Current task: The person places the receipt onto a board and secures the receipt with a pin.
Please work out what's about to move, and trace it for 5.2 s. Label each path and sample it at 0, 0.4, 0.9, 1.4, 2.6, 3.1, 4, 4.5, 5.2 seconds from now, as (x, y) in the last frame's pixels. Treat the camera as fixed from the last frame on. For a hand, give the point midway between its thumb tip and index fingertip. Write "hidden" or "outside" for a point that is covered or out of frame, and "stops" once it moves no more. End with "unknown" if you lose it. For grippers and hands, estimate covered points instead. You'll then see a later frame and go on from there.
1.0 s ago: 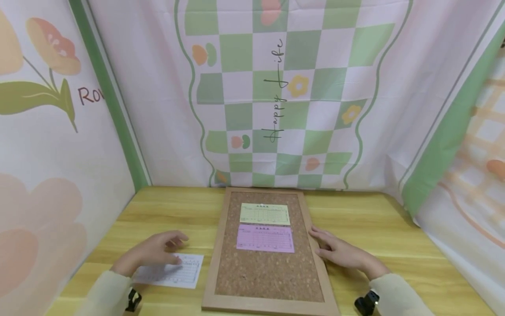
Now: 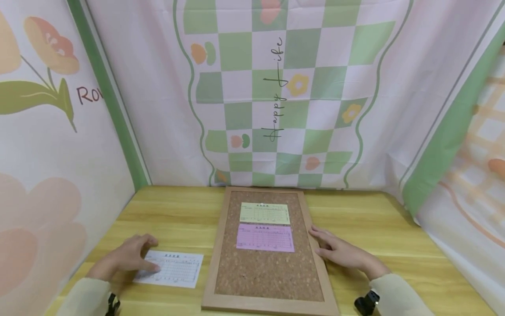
white receipt: (169, 269) (168, 269) (169, 268) (169, 269) (168, 268) (169, 267) (167, 264) (170, 258) (179, 249)
left hand: (169, 256) (167, 258) (167, 259) (166, 261) (166, 261) (168, 261) (166, 255) (169, 245) (175, 234)

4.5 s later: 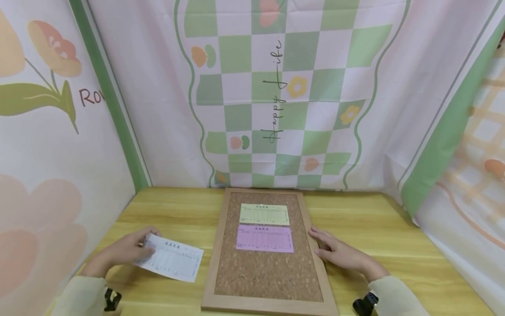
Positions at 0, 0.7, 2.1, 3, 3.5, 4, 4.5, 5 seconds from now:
white receipt: (170, 258) (179, 249) (224, 252) (252, 255) (255, 255) (257, 255) (263, 259) (266, 265)
left hand: (169, 246) (175, 234) (221, 237) (246, 240) (249, 240) (245, 240) (244, 249) (247, 257)
right hand: (321, 238) (321, 238) (317, 238) (289, 260) (292, 260) (297, 261) (305, 263) (308, 266)

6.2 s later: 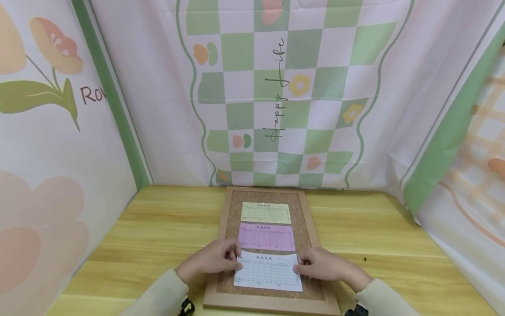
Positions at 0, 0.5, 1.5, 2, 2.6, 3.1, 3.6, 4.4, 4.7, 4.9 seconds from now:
right hand: (309, 271) (309, 271) (309, 270) (309, 270) (309, 268) (319, 255) (344, 242) (374, 250) (375, 256) (375, 257)

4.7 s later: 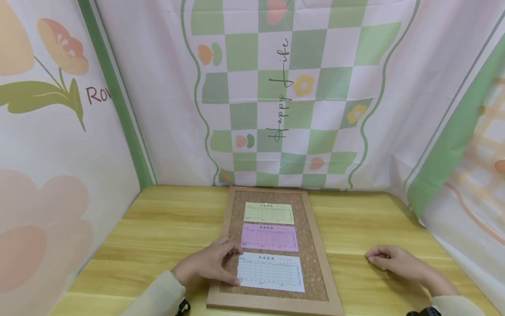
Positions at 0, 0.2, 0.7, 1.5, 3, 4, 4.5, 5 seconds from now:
small black push pin: (368, 260) (368, 261) (363, 256) (363, 257) (350, 252) (307, 248) (291, 249) (277, 251)
right hand: (379, 257) (379, 259) (378, 258) (374, 255) (360, 250) (317, 246) (301, 248) (287, 248)

